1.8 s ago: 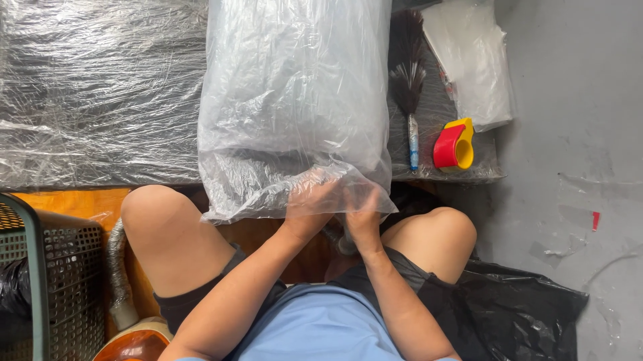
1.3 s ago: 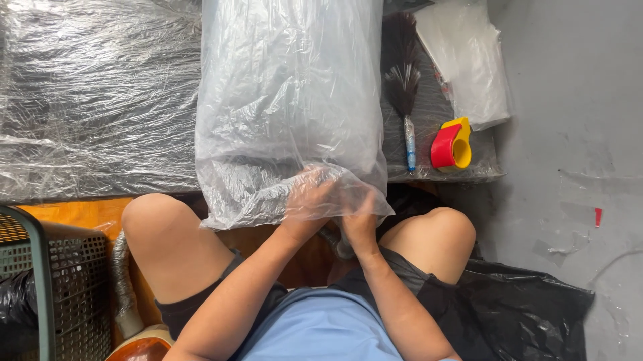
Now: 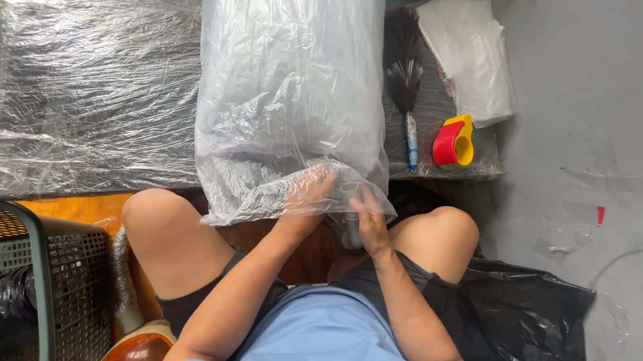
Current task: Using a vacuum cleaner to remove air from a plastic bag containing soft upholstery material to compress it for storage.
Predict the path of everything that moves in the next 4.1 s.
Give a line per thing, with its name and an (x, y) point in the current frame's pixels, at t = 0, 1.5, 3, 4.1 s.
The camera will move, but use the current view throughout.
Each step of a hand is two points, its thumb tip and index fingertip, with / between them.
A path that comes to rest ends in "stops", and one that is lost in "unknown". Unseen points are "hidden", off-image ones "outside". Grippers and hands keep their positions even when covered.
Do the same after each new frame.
left hand: (332, 196)/(337, 175) (336, 202)/(346, 180) (331, 197)/(337, 185) (336, 182)/(320, 192)
right hand: (350, 200)/(353, 179) (345, 203)/(352, 188) (340, 207)/(364, 181) (339, 192)/(366, 175)

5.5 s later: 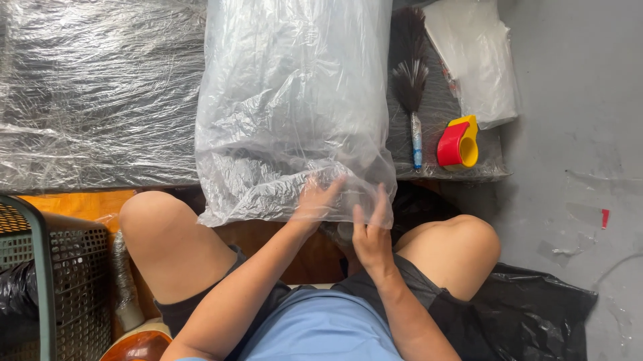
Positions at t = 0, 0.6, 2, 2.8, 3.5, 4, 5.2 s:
clear plastic bag with white padding: (295, 102) (298, 104) (299, 99) (303, 93) (298, 98) (300, 94) (315, 90)
left hand: (357, 177)/(329, 178) (350, 176)/(325, 175) (328, 187)/(315, 177) (288, 196)/(287, 182) (262, 216)/(305, 223) (304, 215)/(304, 215) (284, 181)/(264, 180)
right hand: (353, 206)/(373, 185) (433, 205)/(423, 203) (341, 189)/(341, 172) (340, 189)/(340, 174) (334, 189)/(337, 178) (331, 188)/(334, 179) (340, 199)/(338, 190)

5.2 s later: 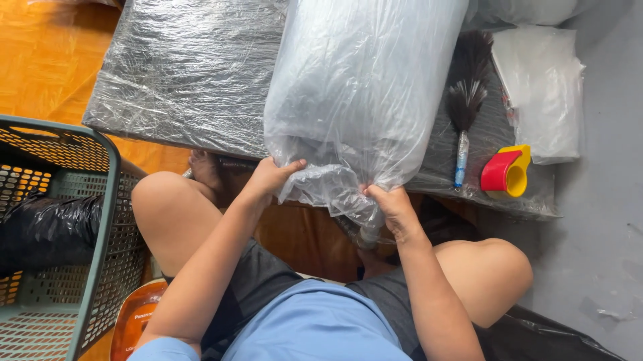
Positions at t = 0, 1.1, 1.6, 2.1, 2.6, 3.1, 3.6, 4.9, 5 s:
clear plastic bag with white padding: (362, 85) (362, 81) (357, 83) (355, 82) (355, 74) (361, 55) (363, 56) (363, 48) (363, 47)
gray vacuum hose with nozzle: (368, 236) (368, 236) (368, 236) (368, 236) (368, 236) (363, 232) (358, 232) (343, 231) (338, 232)
left hand: (314, 163)/(296, 161) (316, 178)/(313, 175) (313, 187)/(284, 162) (345, 222)/(348, 217) (305, 148)/(266, 157) (327, 168)/(315, 168) (324, 170)/(325, 171) (341, 168)/(331, 169) (342, 168)/(332, 171)
right hand: (363, 193)/(363, 184) (361, 189)/(366, 180) (361, 188)/(366, 178) (361, 189)/(366, 179) (358, 188)/(363, 179) (354, 186)/(359, 179) (350, 184)/(355, 180) (351, 168)/(352, 162) (353, 172)/(348, 165)

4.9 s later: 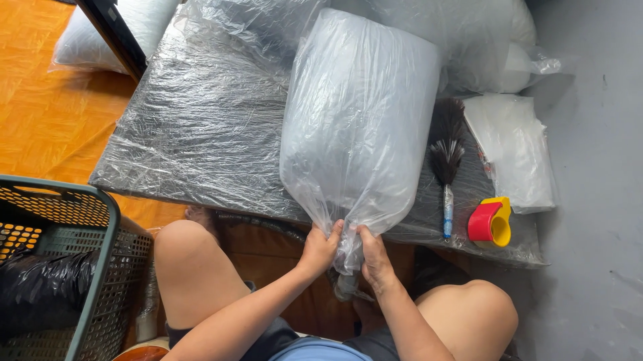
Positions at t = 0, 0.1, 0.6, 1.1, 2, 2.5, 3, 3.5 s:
clear plastic bag with white padding: (360, 118) (359, 118) (360, 122) (358, 116) (362, 117) (357, 123) (351, 128) (346, 133)
gray vacuum hose with nozzle: (346, 286) (341, 288) (340, 291) (331, 287) (332, 283) (335, 289) (331, 295) (329, 297)
left hand: (341, 223)/(331, 223) (343, 223)/(333, 225) (340, 231)/(335, 246) (336, 242)/(323, 233) (309, 224)/(295, 212) (322, 189)/(285, 166) (320, 198)/(287, 174) (266, 236)/(256, 213)
right hand: (351, 224)/(352, 217) (354, 227)/(348, 220) (327, 233)/(344, 222) (317, 223)/(335, 213) (323, 217)/(326, 219) (319, 227)/(330, 225) (322, 236)/(328, 238) (334, 230)/(342, 244)

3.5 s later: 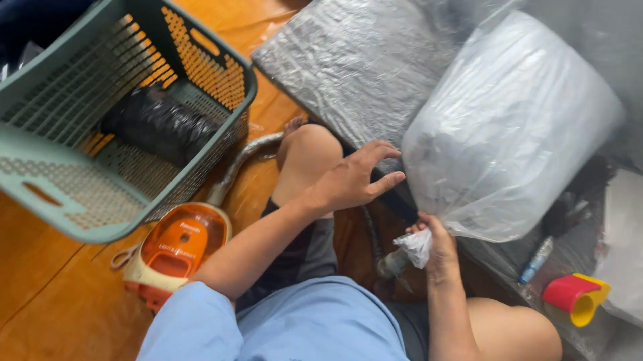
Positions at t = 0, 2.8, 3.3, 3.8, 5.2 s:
clear plastic bag with white padding: (507, 130) (519, 148) (509, 138) (495, 139) (490, 135)
gray vacuum hose with nozzle: (392, 264) (406, 284) (399, 273) hidden hidden
right hand: (426, 212)/(427, 228) (419, 226)/(414, 221) (416, 218)/(412, 215) (407, 220)/(403, 215) (408, 218)/(403, 214)

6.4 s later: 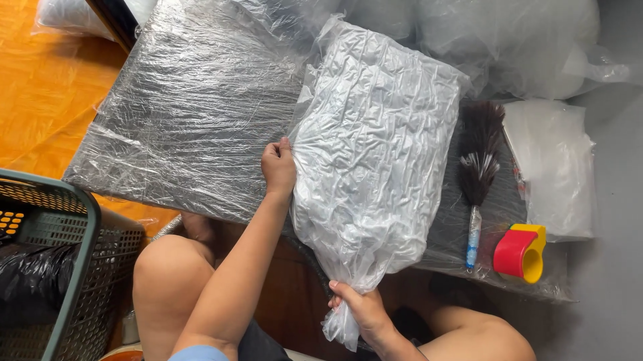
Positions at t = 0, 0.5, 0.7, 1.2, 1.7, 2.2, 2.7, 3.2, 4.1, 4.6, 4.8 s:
clear plastic bag with white padding: (374, 150) (374, 149) (375, 150) (372, 154) (372, 153) (371, 152) (371, 153) (370, 154) (369, 156) (363, 159) (363, 158)
left hand: (284, 140)/(289, 152) (366, 186)/(352, 143) (371, 202)/(350, 150) (370, 201)/(349, 153) (366, 201)/(347, 151) (367, 200)/(347, 152) (367, 201)/(347, 152) (366, 201)/(347, 153) (366, 201)/(346, 155) (381, 133)/(367, 105) (406, 108)/(384, 73)
right hand: (335, 285)/(331, 284) (335, 282)/(333, 281) (335, 284)/(333, 285) (331, 283)/(337, 303) (334, 286)/(333, 291) (334, 286)/(332, 285) stops

